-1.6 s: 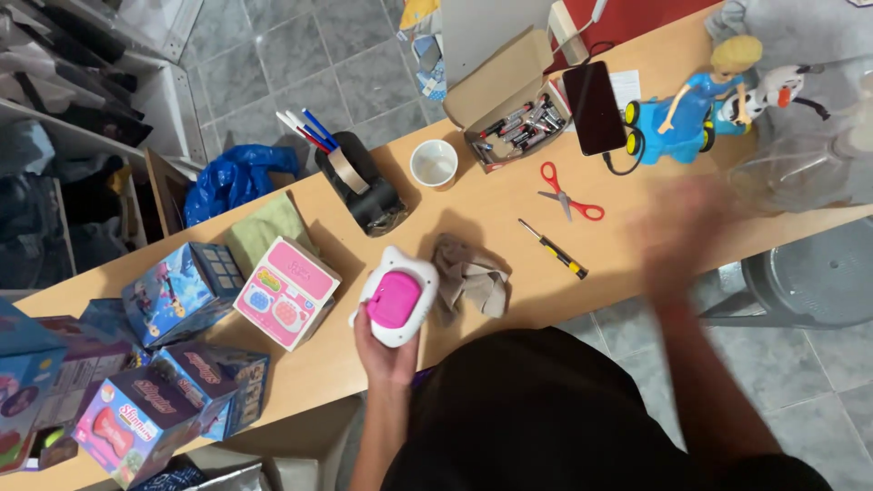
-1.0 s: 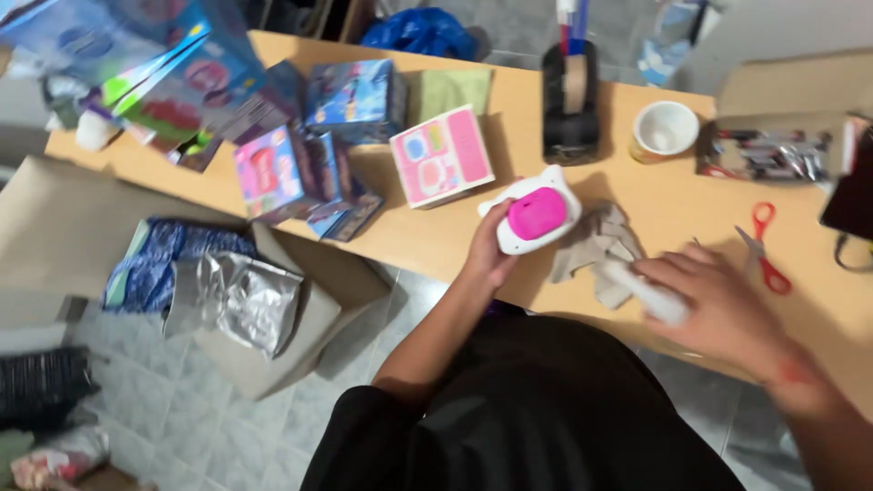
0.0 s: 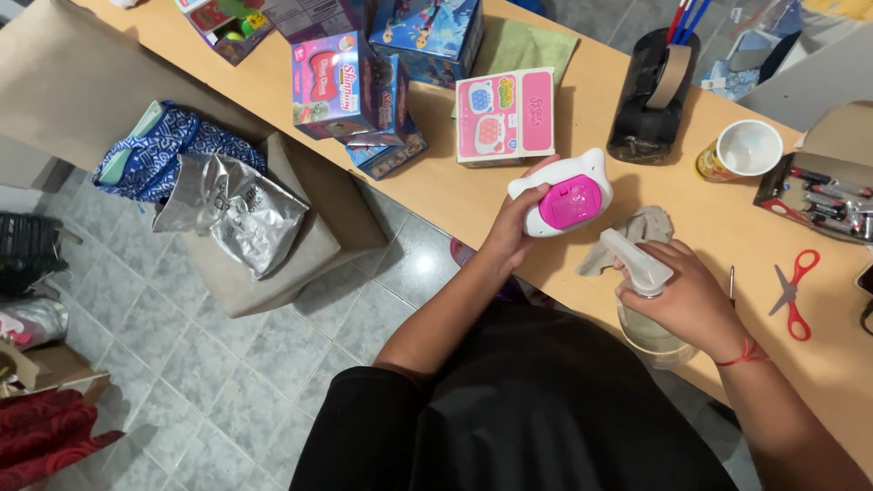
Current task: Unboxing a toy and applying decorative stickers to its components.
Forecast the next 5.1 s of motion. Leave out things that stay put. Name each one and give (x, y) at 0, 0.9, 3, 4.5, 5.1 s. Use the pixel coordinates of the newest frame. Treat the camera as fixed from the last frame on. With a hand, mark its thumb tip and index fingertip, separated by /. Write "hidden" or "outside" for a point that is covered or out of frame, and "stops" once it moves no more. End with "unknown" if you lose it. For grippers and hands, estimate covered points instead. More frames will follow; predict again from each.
white and pink cat-shaped pop-it toy: (565, 196) (585, 198) (577, 199) (514, 194) (483, 210)
clear spray bottle with white nozzle: (652, 311) (646, 312) (807, 391) stops
left hand: (547, 187)/(556, 158) (563, 184)/(576, 163) (554, 175)/(562, 182) (482, 177)/(502, 180) (452, 192)/(474, 194)
right hand: (624, 287)/(624, 271) (625, 289)/(634, 264) (827, 437)/(829, 416) (583, 222)/(591, 221) (598, 252)/(619, 215)

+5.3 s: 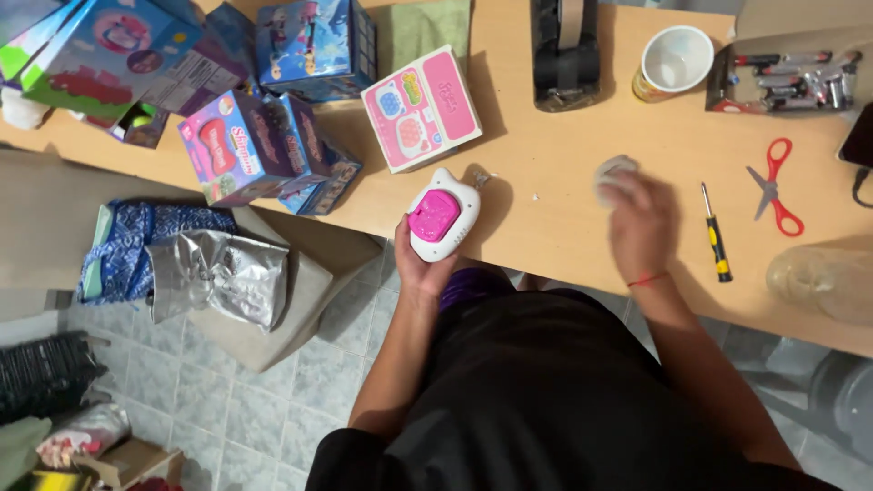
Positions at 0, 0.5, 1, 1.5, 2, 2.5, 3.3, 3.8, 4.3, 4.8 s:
white and pink cat-shaped pop-it toy: (441, 215) (439, 204) (411, 203) (394, 211) (416, 214) (484, 198) (541, 200) (581, 160) (574, 170) (578, 162)
beige cleaning cloth: (617, 180) (541, 199) (499, 210) (576, 165) (672, 173) (622, 197) (566, 201) (558, 240) (627, 158) (663, 245)
left hand: (407, 208)/(430, 204) (405, 188)/(427, 189) (384, 180)/(409, 183) (364, 186)/(391, 190) (386, 192)/(410, 193) (450, 175)/(476, 179) (528, 184)/(534, 181) (548, 159)/(536, 131) (561, 165)/(557, 134) (544, 160)/(549, 125)
right hand: (599, 196)/(600, 178) (565, 213)/(556, 183) (523, 230)/(538, 198) (594, 173)/(607, 164) (667, 183)/(699, 150) (620, 195)/(626, 163) (571, 210)/(566, 205) (567, 252)/(565, 231) (627, 171)/(619, 152) (677, 223)/(678, 216)

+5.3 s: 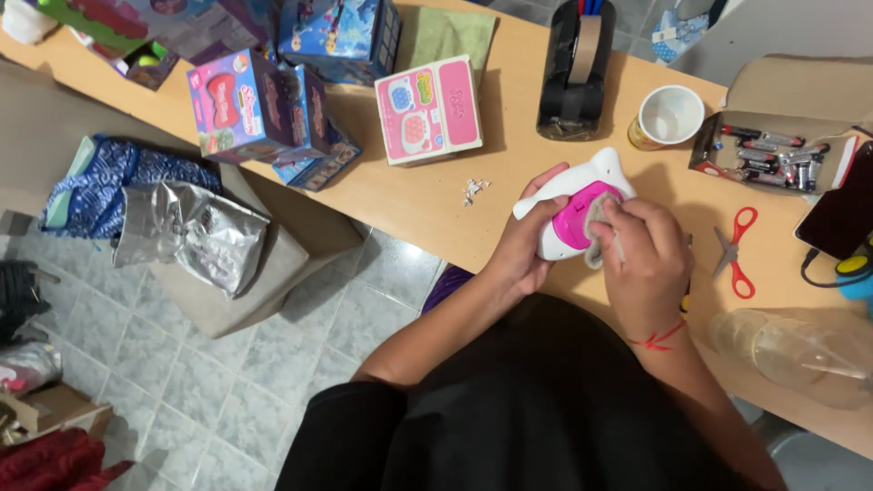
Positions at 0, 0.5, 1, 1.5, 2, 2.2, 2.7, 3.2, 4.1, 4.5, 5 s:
white and pink cat-shaped pop-it toy: (577, 207) (579, 202) (578, 192) (569, 187) (569, 192) (576, 198) (578, 217) (576, 209) (583, 187) (589, 191) (576, 181)
beige cleaning cloth: (600, 229) (591, 236) (586, 242) (562, 244) (668, 243) (649, 257) (635, 246) (628, 232) (561, 258) (619, 284) (565, 241)
left hand: (563, 198)/(563, 168) (569, 200)/(556, 168) (571, 203)/(549, 165) (555, 197)/(540, 163) (529, 191)/(541, 153) (535, 197)/(551, 155) (554, 227)/(566, 180) (537, 187)/(558, 166) (512, 187)/(558, 163) (523, 200)/(556, 169) (531, 199)/(550, 165)
right hand: (592, 220)/(607, 206) (590, 220)/(595, 225) (601, 212)/(606, 221) (578, 227)/(581, 236) (704, 203)/(706, 207) (674, 232)/(680, 223) (649, 196)/(641, 184) (644, 188)/(643, 189) (575, 235)/(569, 230) (641, 270)/(645, 267) (564, 232)/(563, 225)

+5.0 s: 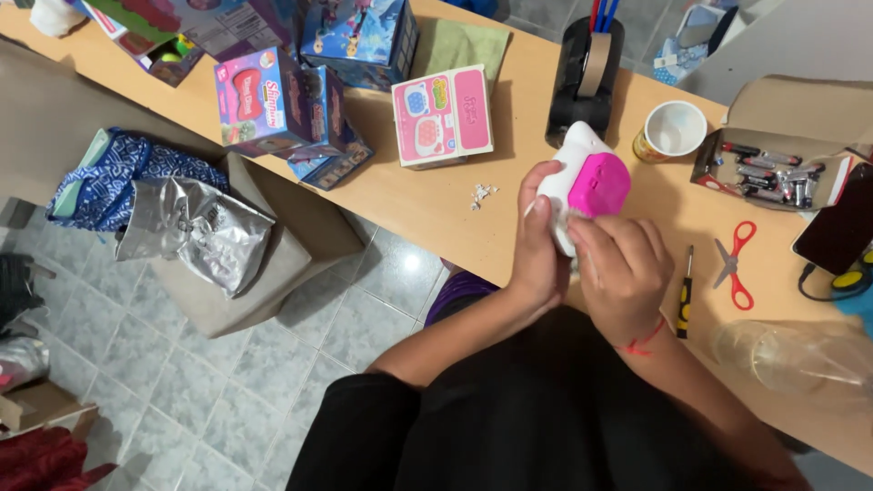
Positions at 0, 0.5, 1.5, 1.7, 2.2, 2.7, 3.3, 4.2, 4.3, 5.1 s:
white and pink cat-shaped pop-it toy: (584, 180) (582, 186) (639, 235) (646, 234) (617, 230) (548, 200) (585, 237) (506, 195) (510, 195) (539, 126)
beige cleaning cloth: (573, 235) (572, 254) (684, 183) (676, 185) (646, 168) (613, 276) stops
left hand: (540, 195)/(559, 166) (560, 214)/(561, 166) (653, 325)/(653, 210) (641, 297)/(664, 207) (639, 286)/(596, 173) (580, 236)/(509, 149) (509, 207)/(531, 192) (414, 138)/(426, 129) (404, 130)/(417, 135) (464, 82)/(463, 65)
right hand: (571, 226)/(571, 220) (575, 222)/(575, 221) (678, 236)/(697, 190) (687, 245)/(682, 185) (674, 227)/(670, 194) (612, 267)/(628, 241) (612, 258)/(611, 219) (537, 192)/(530, 181) (541, 192)/(534, 185) (531, 149)/(537, 134)

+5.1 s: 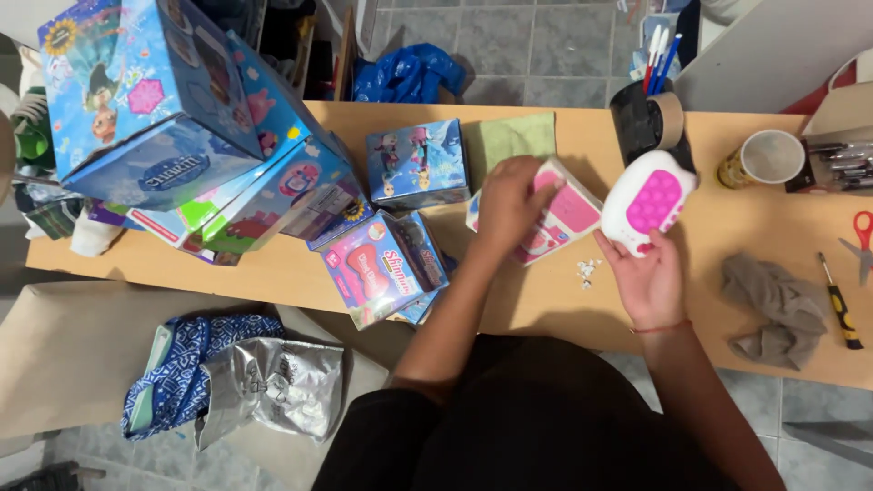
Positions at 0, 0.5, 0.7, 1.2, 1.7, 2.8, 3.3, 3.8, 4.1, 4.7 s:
white and pink cat-shaped pop-it toy: (648, 203) (579, 229) (576, 246) (538, 295) (531, 289) (532, 267) hidden hidden hidden hidden
pink and white toy box: (546, 211) (528, 288) (532, 290) (539, 307) (533, 301) (540, 280) (567, 259) (687, 287) (702, 288) (706, 271)
left hand: (559, 187)/(549, 170) (532, 320)/(537, 305) (515, 321)/(515, 313) (503, 314)/(499, 313) (513, 324)/(514, 294) (513, 299)/(506, 258) (533, 283)/(537, 257) (660, 302)/(662, 280) (682, 291)/(680, 283) (676, 248)/(680, 238)
right hand: (654, 229)/(644, 209) (604, 246)/(566, 210) (603, 268)/(586, 222) (569, 315)/(554, 287) (553, 298)/(550, 282) (565, 297)/(568, 286) (608, 280)/(619, 252) (735, 311)/(737, 303) (755, 301)/(748, 293) (747, 262)/(736, 251)

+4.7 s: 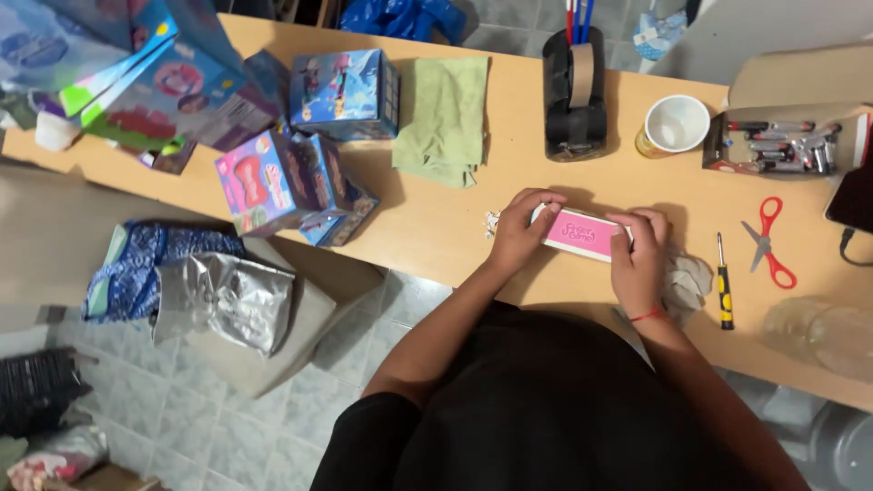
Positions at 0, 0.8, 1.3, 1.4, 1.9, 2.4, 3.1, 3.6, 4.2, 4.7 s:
beige cleaning cloth: (685, 282) (685, 282) (655, 276) (668, 269) (693, 242) (578, 296) (656, 282) (643, 283) (684, 282) (697, 293)
pink and white toy box: (581, 233) (579, 230) (581, 225) (588, 226) (591, 217) (618, 233) (587, 233) (589, 246) (611, 252) (636, 269)
left hand: (557, 206)/(563, 197) (566, 234)/(562, 190) (561, 247)/(556, 206) (567, 248)/(562, 210) (564, 248)/(550, 194) (591, 273)/(569, 206) (544, 286)/(547, 233) (572, 290)/(552, 255) (594, 293)/(567, 243) (610, 315)/(596, 265)
right hand: (618, 228)/(610, 217) (628, 213)/(614, 208) (672, 293)/(682, 264) (686, 278)/(706, 242) (701, 236)/(712, 209) (618, 246)/(608, 229) (658, 260)/(676, 223) (643, 241)/(664, 222) (707, 265)/(709, 253) (719, 273)/(710, 259)

